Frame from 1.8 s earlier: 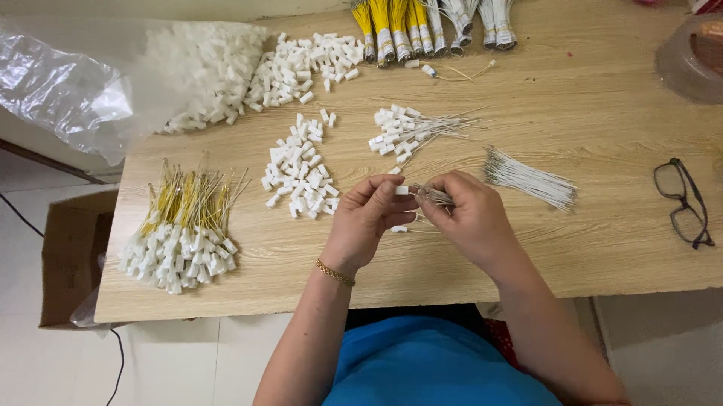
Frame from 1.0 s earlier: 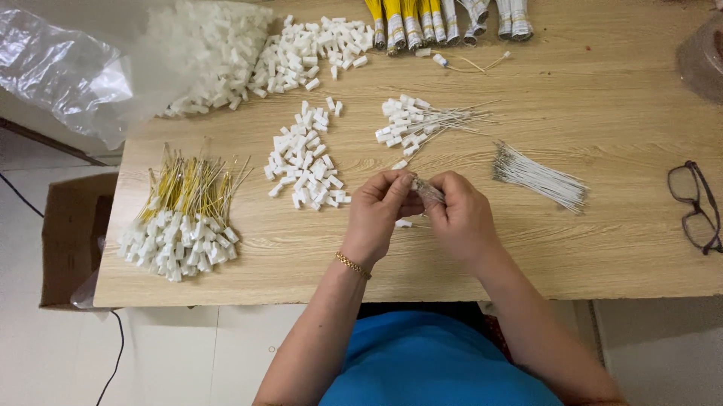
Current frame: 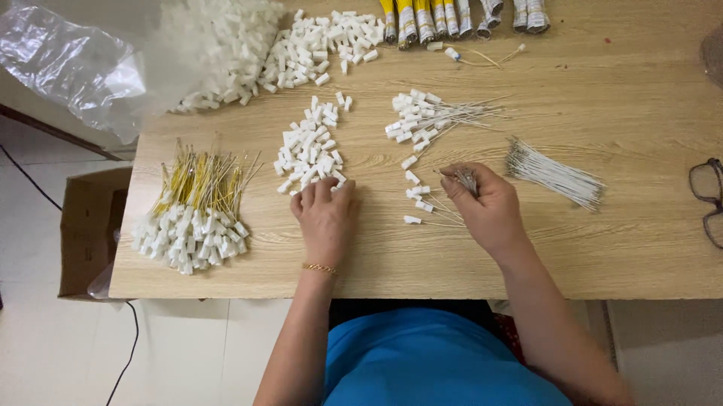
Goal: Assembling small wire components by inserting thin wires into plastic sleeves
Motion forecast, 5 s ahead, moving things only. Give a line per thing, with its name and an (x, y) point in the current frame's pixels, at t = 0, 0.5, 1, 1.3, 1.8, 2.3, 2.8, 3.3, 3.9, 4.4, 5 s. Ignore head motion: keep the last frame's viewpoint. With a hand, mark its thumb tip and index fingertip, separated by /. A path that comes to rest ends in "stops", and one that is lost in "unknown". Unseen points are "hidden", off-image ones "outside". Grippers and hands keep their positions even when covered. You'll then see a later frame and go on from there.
bundle of thin white wires: (465, 180) (454, 181) (451, 184) (450, 187) (453, 183) (450, 184) (448, 184) (444, 186) (475, 173) (476, 176) (450, 187)
white plastic sleeve: hidden (352, 194) (373, 184) (403, 171) (406, 164) (402, 167) (405, 169) (407, 173) (412, 179) hidden hidden
left hand: (352, 199)/(351, 188) (351, 197)/(351, 191) (375, 191)/(373, 181) (409, 180)/(406, 158) (409, 165)/(408, 157) (408, 166)/(402, 159) (416, 171)/(406, 162) (416, 172)/(408, 165) (426, 181)/(414, 169) (345, 182)/(346, 176) (421, 177)/(425, 166)
right hand: (445, 181)/(448, 174) (438, 181)/(440, 185) (432, 185)/(434, 186) (424, 189)/(428, 186) (434, 186)/(440, 183) (437, 186)/(439, 188) (435, 185)/(438, 191) (430, 186)/(430, 187) (465, 162)/(458, 170) (456, 167)/(461, 173) (435, 180)/(436, 200)

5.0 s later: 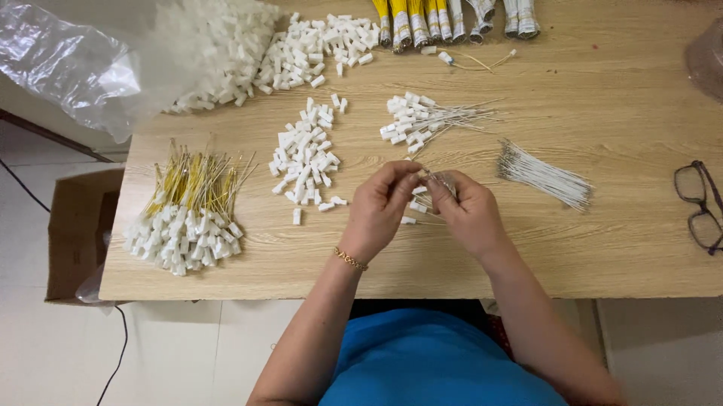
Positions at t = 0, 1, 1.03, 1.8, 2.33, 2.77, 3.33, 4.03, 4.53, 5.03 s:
bundle of thin white wires: (444, 186) (458, 186) (458, 185) (453, 190) (437, 199) (444, 192) (437, 198) (472, 196) (495, 195) (485, 196)
white plastic sleeve: (421, 174) (416, 176) (416, 176) (411, 182) (412, 185) (414, 183) (418, 187) hidden hidden hidden
left hand: (415, 176)/(420, 165) (417, 183)/(419, 166) (416, 182)/(420, 166) (399, 172)/(417, 174) (402, 174)/(412, 175) (402, 171)/(415, 174) (411, 173)/(421, 178) (409, 171)/(413, 178) (424, 179)/(425, 179) (361, 209)/(364, 196)
right hand: (430, 179)/(430, 199) (435, 186)/(439, 179) (436, 186)/(439, 179) (437, 191)/(440, 185) (434, 202)/(431, 192) (437, 193)/(438, 187) (434, 196)/(438, 188) unknown

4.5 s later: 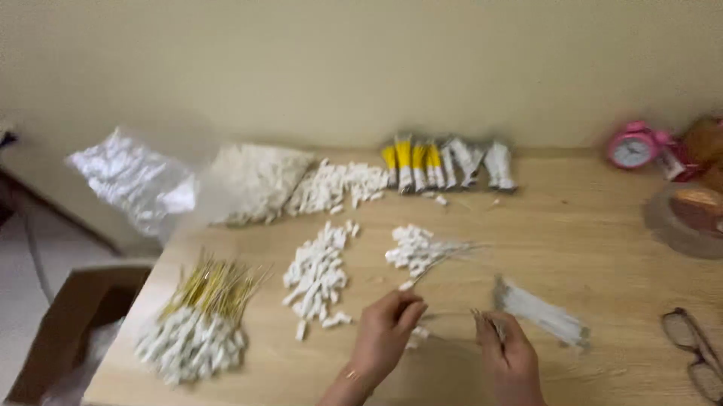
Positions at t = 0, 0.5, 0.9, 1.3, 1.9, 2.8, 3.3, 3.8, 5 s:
bundle of thin white wires: (493, 327) (480, 327) (465, 320) (444, 311) (442, 312) (449, 317) (445, 321) (444, 318) (534, 291)
left hand: (424, 305)/(425, 305) (364, 329)/(367, 316) (346, 326)/(345, 317) (357, 312)/(356, 308) (413, 305)/(416, 301) (403, 300)/(405, 290) (399, 305)/(399, 293) (410, 312)/(407, 300) (417, 321)/(414, 311)
right hand: (490, 321)/(485, 317) (466, 321)/(465, 322) (446, 314)/(444, 316) (434, 313)/(428, 315) (439, 313)/(434, 309) (437, 311)/(437, 315) (432, 320)/(433, 320) (433, 321)/(433, 324) (514, 286)/(506, 287)

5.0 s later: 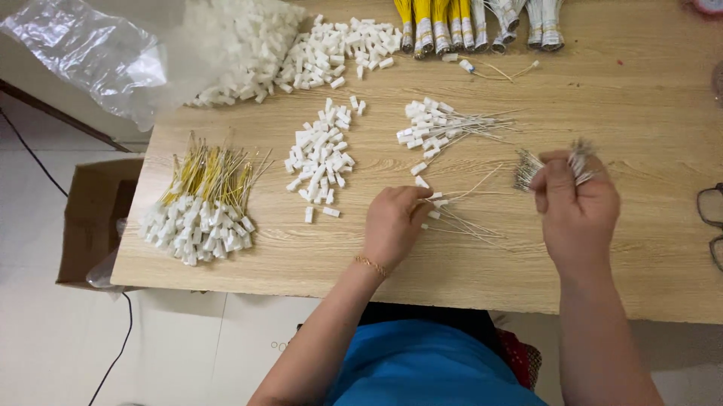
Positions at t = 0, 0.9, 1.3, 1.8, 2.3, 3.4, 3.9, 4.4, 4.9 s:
bundle of thin white wires: (578, 165) (455, 201) (454, 204) (460, 205) (472, 207) (467, 213) (468, 215) (458, 215) (466, 211)
white plastic sleeve: (331, 211) hidden hidden hidden (428, 200) (426, 203) (436, 206) (432, 205) (439, 203)
left hand: (432, 202)/(429, 192) (380, 208)/(383, 194) (428, 199)/(432, 197) (424, 198)/(429, 201) (417, 195)/(428, 192) (415, 196)/(424, 194) (424, 197)/(433, 195) (423, 198)/(429, 195) (431, 196)/(436, 193)
right hand: (554, 161)/(542, 163) (454, 202)/(449, 216) (450, 204)/(448, 215) (444, 208)/(445, 203) (451, 209)/(452, 205) (454, 214)/(456, 205) (459, 217)/(453, 204) (452, 220)/(455, 211) (457, 214)/(457, 208)

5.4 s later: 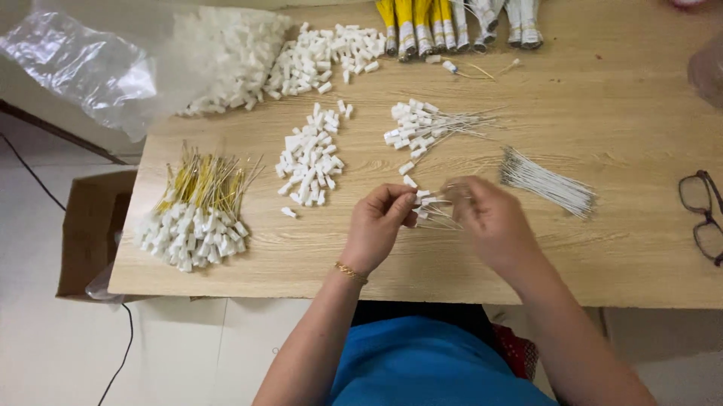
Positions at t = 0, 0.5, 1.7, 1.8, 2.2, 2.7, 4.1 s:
bundle of thin white wires: (460, 195) (475, 189) (433, 212) (437, 213) (457, 204) (449, 206) (441, 202)
white plastic sleeve: (421, 195) (392, 197) hidden hidden hidden hidden hidden
white plastic sleeve: (288, 212) (288, 212) hidden hidden (406, 195) (400, 189) (398, 190)
left hand: (412, 196)/(413, 193) (375, 196)/(367, 178) (395, 205)/(402, 193) (402, 206)/(410, 197) (414, 200)/(412, 180) (404, 198)/(400, 180) (409, 191)/(400, 181)
right hand: (455, 192)/(445, 193) (469, 194)/(464, 198) (423, 215)/(420, 210) (425, 218)/(423, 212) (434, 205)/(432, 199) (434, 208)/(434, 210) (428, 202)/(428, 203)

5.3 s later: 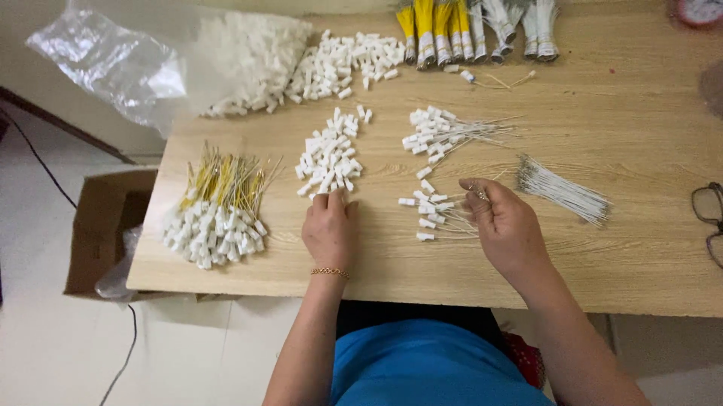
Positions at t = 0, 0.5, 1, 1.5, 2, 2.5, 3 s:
bundle of thin white wires: (480, 195) (491, 211) (469, 209) (481, 215) (482, 205) (491, 211) (500, 217)
white plastic sleeve: hidden hidden hidden hidden hidden (436, 202) (457, 209)
left hand: (354, 204)/(341, 193) (341, 203)/(338, 197) (374, 210)/(376, 204) (448, 212)/(447, 204) (449, 204)/(451, 200) (430, 206)/(432, 193) (448, 211)/(450, 201)
right hand: (471, 193)/(464, 187) (485, 213)/(484, 221) (460, 210)/(456, 213) (469, 213)/(465, 215) (464, 210)/(465, 202) (469, 208)/(465, 204) (483, 218)/(480, 219)

